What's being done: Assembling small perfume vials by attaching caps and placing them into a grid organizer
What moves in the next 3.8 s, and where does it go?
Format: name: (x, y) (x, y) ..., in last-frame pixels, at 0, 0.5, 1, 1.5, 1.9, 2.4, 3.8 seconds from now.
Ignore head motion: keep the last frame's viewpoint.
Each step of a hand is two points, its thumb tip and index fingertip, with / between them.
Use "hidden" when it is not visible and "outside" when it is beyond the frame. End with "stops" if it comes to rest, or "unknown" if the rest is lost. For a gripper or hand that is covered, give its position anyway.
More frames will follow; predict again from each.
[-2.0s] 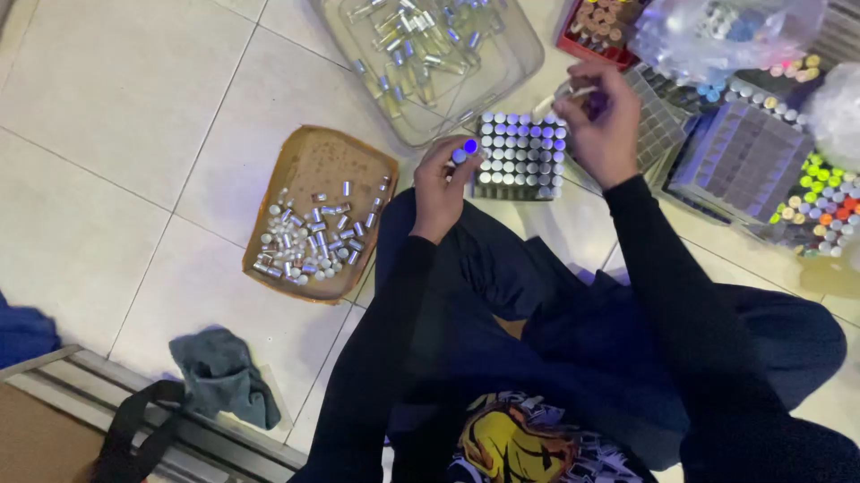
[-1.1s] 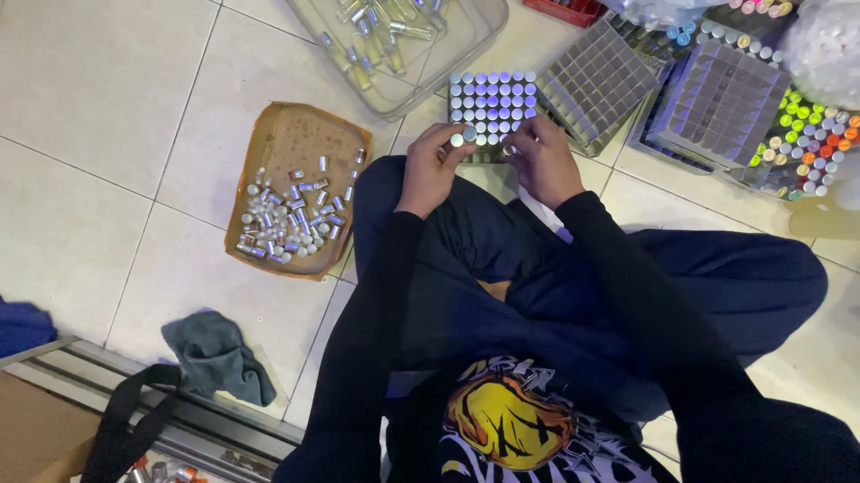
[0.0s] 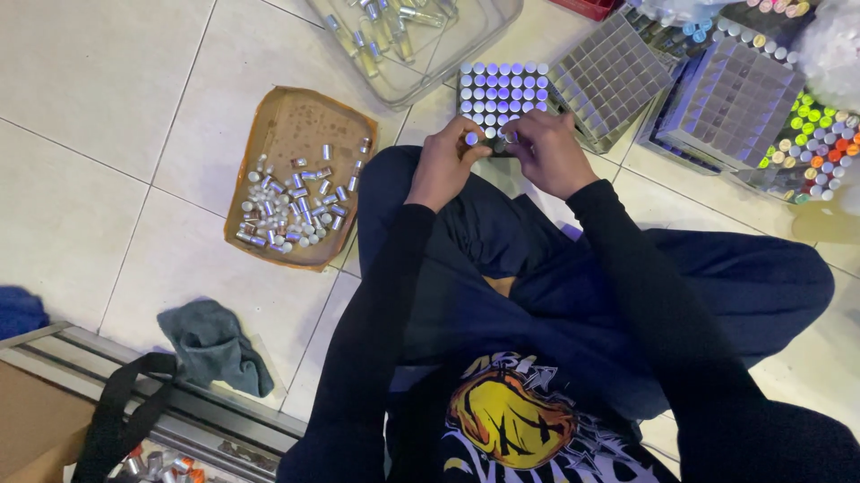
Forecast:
glass vial with silver cap: (470, 140) (475, 142) (476, 145) (499, 141) (496, 148) hidden hidden
left hand: (488, 150)/(481, 137) (485, 157)/(478, 127) (483, 155)/(471, 122) (453, 139)/(444, 108) (456, 135)/(451, 111) (413, 84)/(422, 88) (407, 73)/(393, 69)
right hand: (506, 148)/(506, 137) (504, 159)/(506, 154) (481, 152)/(480, 146) (496, 149)/(496, 139) (494, 156)/(491, 151) (453, 48)/(448, 31) outside

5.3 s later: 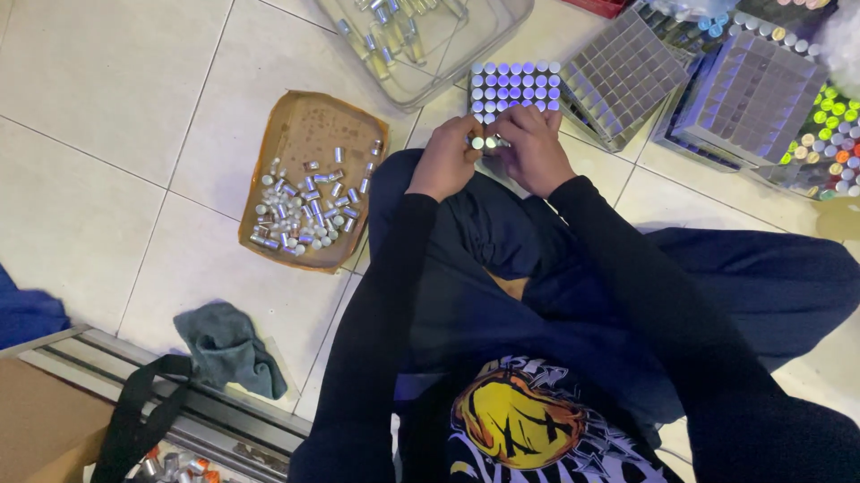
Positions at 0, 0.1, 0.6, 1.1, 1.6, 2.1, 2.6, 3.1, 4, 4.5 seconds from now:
small clear plastic bag of caps: (696, 8) (696, 8) (696, 8) (696, 8) (696, 8) (696, 8) (696, 8) outside (725, 33) (485, 96)
left hand: (477, 151)/(481, 141) (477, 150)/(480, 139) (476, 149)/(480, 138) (475, 154)/(479, 143) (474, 153)/(471, 142) (474, 155)/(471, 143) (474, 136)/(462, 127) (476, 111)/(474, 105) (706, 26)/(719, 6) (485, 105)/(482, 100)
right hand: (491, 151)/(490, 137) (493, 151)/(489, 135) (491, 151)/(490, 134) (495, 153)/(492, 140) (491, 155)/(489, 144) (510, 152)/(511, 129) (681, 66)/(724, 20) outside (814, 11)/outside (477, 176)/(485, 100)

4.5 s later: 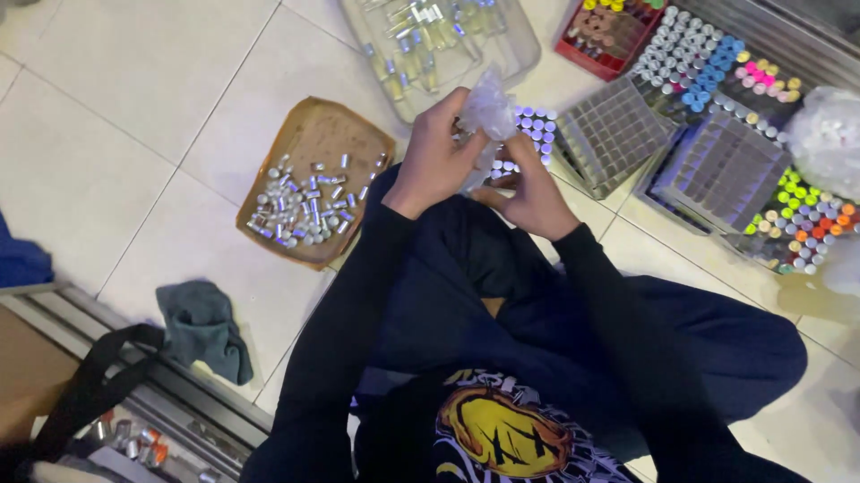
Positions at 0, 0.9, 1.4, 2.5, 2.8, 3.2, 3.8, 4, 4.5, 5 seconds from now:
grid organizer full of silver-capped vials: (520, 142) (520, 142) (513, 141) (508, 153) (509, 160) (512, 150) (693, 65) (732, 42) (716, 43) (708, 43)
small clear plastic bag of caps: (485, 121) (308, 122) (295, 123) stops
left hand: (484, 128)/(482, 123) (326, 140)/(292, 123) (479, 129)/(462, 137) (494, 109)/(475, 139) (497, 110)/(474, 138) (500, 94)/(469, 124) outside/(673, 7) outside outside outside
right hand: (470, 193)/(486, 126) (553, 166)/(550, 160) (565, 157)/(559, 164) (548, 124)/(543, 150) (548, 133)/(544, 157) (549, 113)/(555, 145) (760, 35)/(724, 59) (810, 1)/(772, 32) (788, 4)/(745, 35) (770, 15)/(743, 39)

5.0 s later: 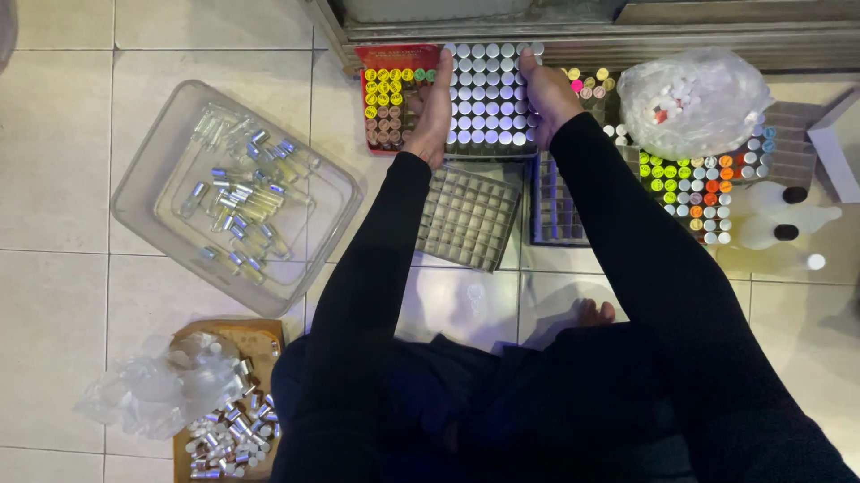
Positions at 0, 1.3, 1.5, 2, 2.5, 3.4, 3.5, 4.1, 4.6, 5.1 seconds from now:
empty gray grid organizer: (564, 200) (564, 200) (564, 200) (580, 185) (576, 182) (446, 269) (417, 277) (383, 268) (375, 274) (373, 272)
empty gray grid organizer with clear base: (466, 217) (466, 217) (466, 217) (466, 217) (466, 217) (466, 217) (466, 217) (466, 217) (461, 200) (466, 211)
left hand: (444, 53)/(422, 79) (404, 262)/(400, 247) (419, 240)/(417, 228) (536, 176)/(533, 168) (531, 181)/(528, 177) (391, 279)/(392, 272) (365, 284)/(365, 279) (335, 287)/(334, 283) (392, 264)/(380, 247) (424, 229)/(412, 213)
right hand: (527, 49)/(517, 82) (516, 267)/(512, 264) (588, 245)/(592, 243) (646, 189)/(646, 186) (630, 177)/(628, 175) (495, 278)/(494, 268) (460, 289)/(460, 278) (480, 270)/(483, 269) (494, 236)/(502, 232) (497, 250)/(497, 237)

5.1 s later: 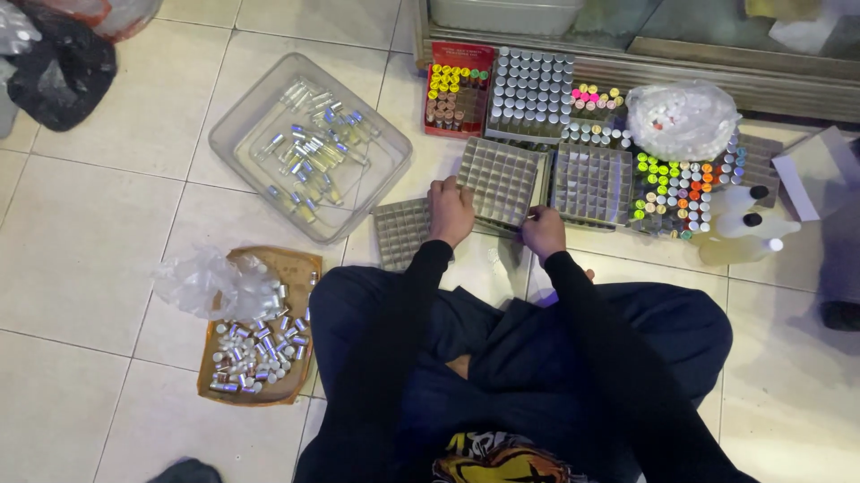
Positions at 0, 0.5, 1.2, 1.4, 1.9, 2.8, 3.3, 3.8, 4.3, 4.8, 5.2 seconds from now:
empty gray grid organizer: (406, 233) (406, 233) (406, 233) (406, 233) (423, 230) (483, 226) stops
empty gray grid organizer with clear base: (501, 181) (569, 163) (608, 167) stops
clear plastic tub of vials: (312, 148) (312, 148) (312, 148) (312, 148) (312, 148) (312, 148) (317, 149) (336, 166) (341, 168) (348, 171) (349, 174)
left hand: (465, 190)/(455, 180) (531, 164)/(519, 156) (574, 175)/(566, 165) (577, 182)/(561, 169) (417, 211)/(418, 202) (454, 241)/(446, 227) (370, 232)/(364, 214) (375, 242)/(376, 247) (353, 212)/(355, 233) (349, 210)/(353, 221) (362, 218)/(363, 224)
right hand: (521, 223)/(520, 215) (608, 209)/(598, 202) (644, 209)/(637, 200) (640, 208)/(632, 200) (544, 213)/(540, 208) (515, 245)/(518, 242) (411, 187)/(386, 169) (441, 218)/(421, 208) (376, 160)/(393, 143) (363, 190)/(361, 159) (380, 203)/(375, 189)

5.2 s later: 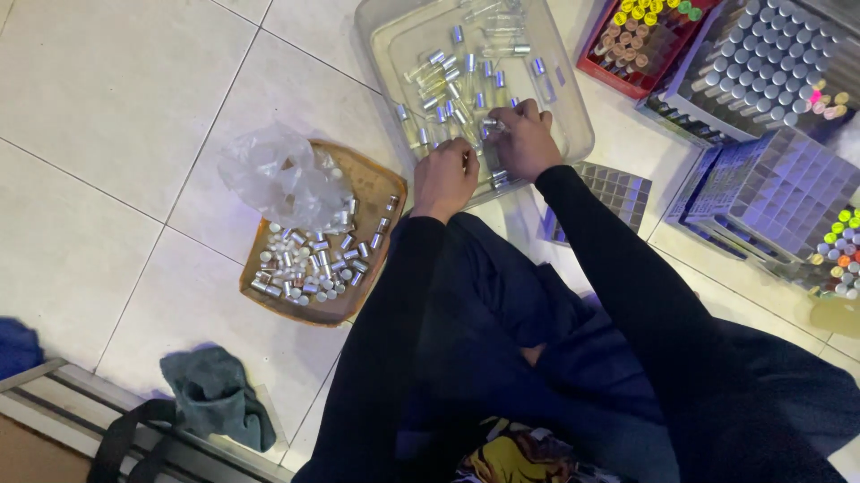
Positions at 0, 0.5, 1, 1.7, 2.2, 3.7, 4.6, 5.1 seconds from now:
glass vial with silver cap: (492, 125) (604, 196) (696, 186) (663, 177) (677, 187) (677, 190) (677, 190) hidden
left hand: (473, 154)/(468, 160) (480, 181)/(477, 170) (481, 172)/(482, 166) (543, 187)/(549, 190) (635, 166)/(638, 161) (508, 156)/(526, 167) (512, 165)/(518, 172) (668, 171)/(679, 162)
right hand: (490, 138)/(490, 117) (589, 204)/(597, 185) (686, 192)/(686, 178) (664, 182)/(663, 166) (676, 193)/(679, 177) (681, 196)/(689, 170) stops

